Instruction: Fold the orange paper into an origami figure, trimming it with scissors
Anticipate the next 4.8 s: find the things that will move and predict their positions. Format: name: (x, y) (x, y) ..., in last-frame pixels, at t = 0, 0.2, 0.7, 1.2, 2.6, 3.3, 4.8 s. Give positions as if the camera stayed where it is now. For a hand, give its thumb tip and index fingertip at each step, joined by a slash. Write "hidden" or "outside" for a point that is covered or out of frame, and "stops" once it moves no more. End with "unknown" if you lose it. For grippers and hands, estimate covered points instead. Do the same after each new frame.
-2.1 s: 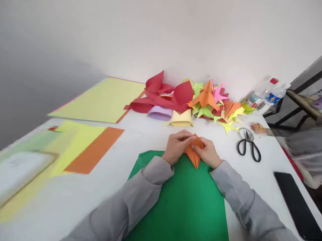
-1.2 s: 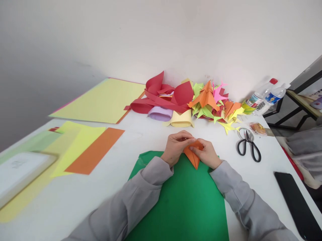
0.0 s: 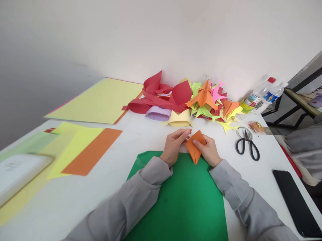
folded orange origami paper: (196, 147) (199, 142) (196, 141) (191, 141) (193, 141) (192, 142) (195, 154)
left hand: (189, 131)/(192, 131) (196, 139)/(195, 136) (193, 136)/(193, 136) (194, 137)/(194, 137) (195, 134)/(194, 141) (196, 138)/(195, 138) (197, 145)/(197, 142)
right hand: (193, 141)/(194, 141) (199, 136)/(197, 138) (198, 138)/(197, 134) (204, 133)/(196, 136) (199, 135)/(199, 142) (199, 137)/(198, 140) (193, 147)/(196, 150)

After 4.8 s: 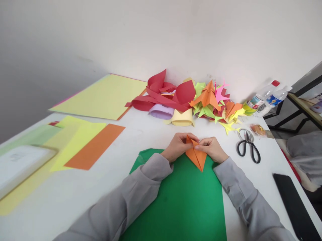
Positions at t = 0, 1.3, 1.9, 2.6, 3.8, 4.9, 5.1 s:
left hand: (198, 145)/(199, 142) (192, 133)/(191, 133) (190, 129)/(192, 133) (191, 130)/(189, 132) (191, 130)/(191, 135) (193, 131)/(193, 139) (194, 131)/(194, 137)

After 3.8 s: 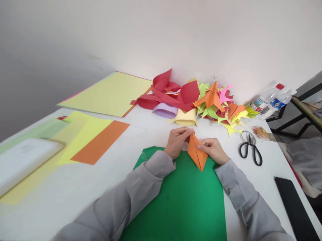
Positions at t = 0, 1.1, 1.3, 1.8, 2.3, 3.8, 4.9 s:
folded orange origami paper: (197, 152) (195, 150) (195, 148) (199, 141) (200, 142) (198, 157) (199, 153)
left hand: (194, 130)/(194, 135) (196, 131)/(195, 139) (197, 131)/(197, 137) (198, 132)/(197, 141) (202, 139)/(201, 142) (203, 154)/(194, 156) (204, 148)/(198, 153)
right hand: (196, 146)/(200, 151) (195, 149)/(197, 149) (197, 146)/(198, 149) (203, 138)/(203, 143) (201, 138)/(203, 141) (205, 137)/(208, 143) (202, 139)/(207, 145)

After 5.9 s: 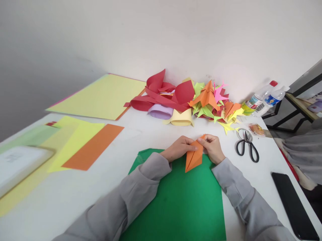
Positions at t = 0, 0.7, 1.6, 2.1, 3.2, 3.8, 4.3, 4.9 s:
folded orange origami paper: (194, 155) (195, 154) (194, 147) (193, 141) (193, 135) stops
left hand: (199, 149)/(197, 153) (200, 149)/(195, 153) (198, 142)/(194, 147) (196, 137)/(194, 142) (192, 132)/(193, 135) (191, 129)/(187, 140) (194, 133)/(192, 139) (194, 133)/(191, 141)
right hand: (198, 139)/(203, 145) (205, 133)/(203, 142) (198, 137)/(203, 146) (196, 140)/(201, 147) (195, 141)/(195, 140) (198, 136)/(200, 134) (198, 138)/(196, 145) (191, 144)/(192, 153)

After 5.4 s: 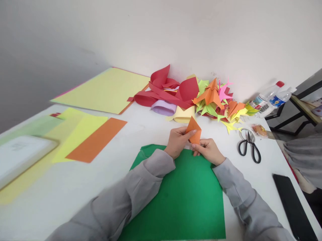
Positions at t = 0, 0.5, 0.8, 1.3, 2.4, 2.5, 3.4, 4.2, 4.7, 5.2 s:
folded orange origami paper: (194, 132) (191, 130) (191, 131) (197, 143) (201, 143) (201, 143) (203, 144) (200, 137) (200, 144) (199, 137)
left hand: (198, 131)/(193, 138) (193, 127)/(191, 132) (194, 128)/(192, 134) (203, 140)/(198, 129) (203, 145)/(200, 148) (203, 145)/(201, 147) (203, 145)/(200, 152) (202, 139)/(201, 141) (202, 147)/(198, 150) (201, 138)/(199, 140)
right hand: (191, 145)/(194, 153) (192, 145)/(197, 154) (192, 146)/(197, 154) (201, 135)/(203, 149) (196, 140)/(198, 139) (197, 139)/(198, 140) (202, 137)/(202, 141) (207, 132)/(202, 135) (210, 130)/(207, 131) (200, 138)/(199, 137)

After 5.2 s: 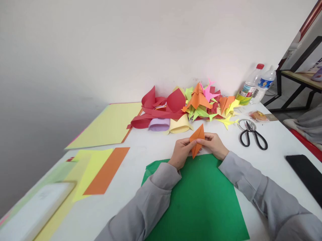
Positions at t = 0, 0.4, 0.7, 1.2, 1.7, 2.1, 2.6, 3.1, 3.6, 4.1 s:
folded orange origami paper: (197, 141) (200, 140) (200, 140) (201, 140) (204, 136) (204, 137) (205, 134) (206, 133) (199, 139) (203, 135)
left hand: (199, 141)/(199, 143) (198, 140)/(198, 143) (197, 140)/(197, 143) (197, 139)/(197, 142) (204, 146)/(201, 153) (204, 145)/(201, 154) (205, 147)/(200, 154) (204, 146)/(200, 153) (206, 147)/(203, 151) (206, 147)/(201, 155)
right hand: (197, 140)/(197, 140) (200, 136)/(200, 141) (199, 137)/(198, 141) (198, 138)/(197, 140) (202, 134)/(201, 136) (203, 133)/(202, 136) (205, 131)/(204, 133) (206, 130)/(205, 132) (198, 138)/(199, 141) (202, 132)/(204, 139)

